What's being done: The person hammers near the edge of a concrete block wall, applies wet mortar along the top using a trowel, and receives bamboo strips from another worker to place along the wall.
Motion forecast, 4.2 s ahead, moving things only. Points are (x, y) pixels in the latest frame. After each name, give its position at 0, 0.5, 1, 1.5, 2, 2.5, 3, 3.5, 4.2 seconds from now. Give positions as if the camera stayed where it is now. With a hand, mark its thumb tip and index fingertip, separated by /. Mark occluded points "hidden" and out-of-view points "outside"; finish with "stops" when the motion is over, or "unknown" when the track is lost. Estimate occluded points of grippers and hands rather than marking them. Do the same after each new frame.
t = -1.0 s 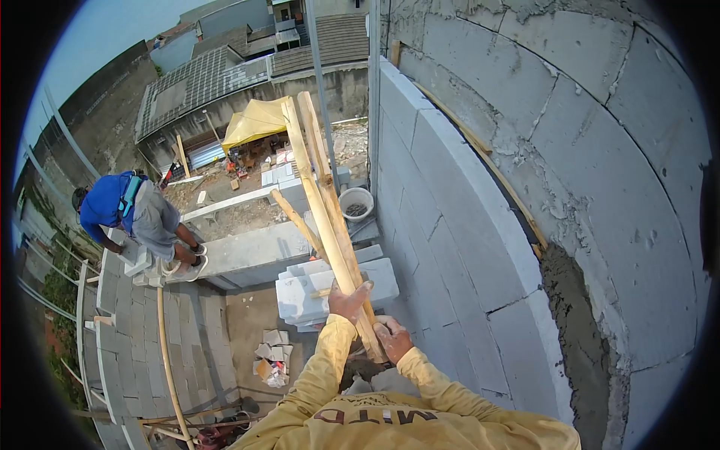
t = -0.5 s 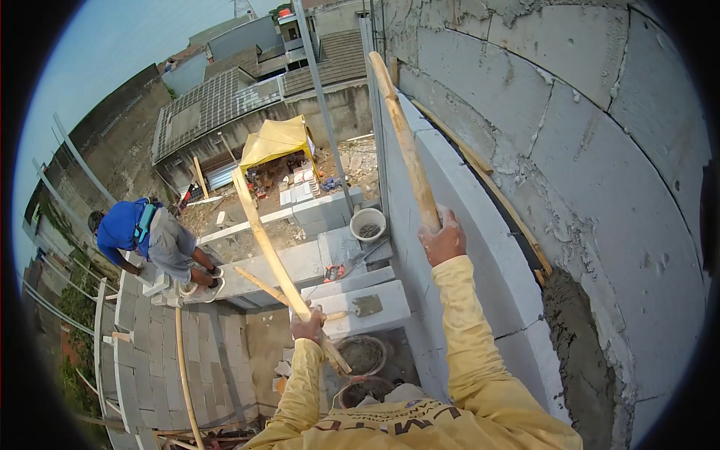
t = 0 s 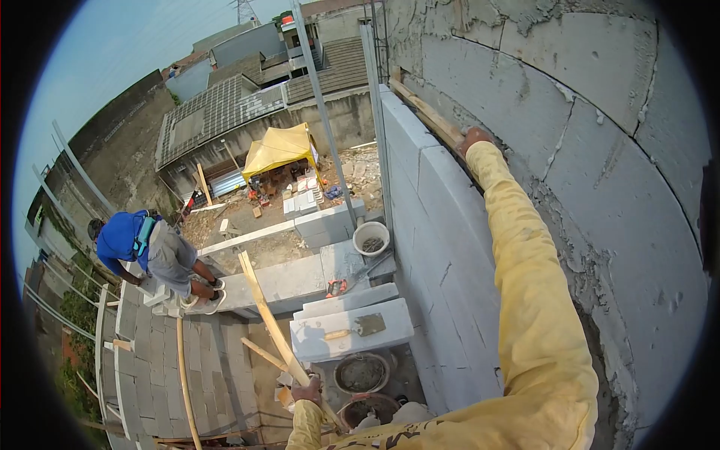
long pale bamboo strip: (276, 332) (276, 332) (281, 328) (285, 330) (279, 333) (280, 292) (378, 222) (424, 251) (348, 278)
weathered brownish bamboo strip: (439, 121) (431, 121) (435, 124) (437, 125) (435, 127) (436, 129) (455, 150) stops
shorter yellow bamboo strip: (273, 359) (276, 364) (281, 355) (285, 355) (284, 359) (281, 321) (368, 251) (531, 227) (526, 253)
left hand: (315, 379)/(309, 374) (319, 379)/(310, 375) (324, 375)/(317, 371) (325, 375)/(317, 372) (322, 375)/(315, 372) (323, 355)/(315, 348) (418, 330)/(405, 304) (431, 359)/(426, 336) (378, 373)/(370, 355)
right hand: (460, 147)/(466, 137) (455, 146)/(461, 140) (465, 150)/(467, 145) (467, 157)/(469, 153) (466, 160)/(468, 154) (461, 158)/(467, 155) (404, 283)/(400, 282) (564, 270)/(560, 261) (558, 296)/(555, 281)

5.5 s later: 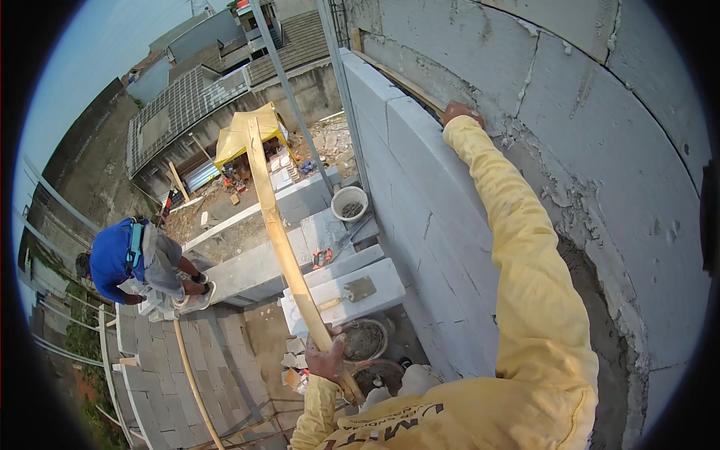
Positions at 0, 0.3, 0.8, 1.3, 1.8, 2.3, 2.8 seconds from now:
long pale bamboo strip: (281, 245) (296, 246) (303, 242) (278, 244) (310, 210) (458, 235) (548, 279)
weathered brownish bamboo strip: (403, 82) (402, 85) (393, 76) (392, 76) (429, 102) (429, 102) hidden
left hand: (341, 338)/(331, 328) (346, 329)/(337, 320) (350, 330)/(341, 323) (339, 331)/(329, 325) (343, 280)/(344, 274) (457, 310)/(464, 295) (558, 247)/(554, 229)
right hand: (449, 117)/(453, 113) (443, 121)/(448, 112) (428, 104)/(426, 97) (423, 100)/(424, 98) (397, 191)/(393, 186) (468, 365)/(470, 352) (494, 424)/(505, 409)

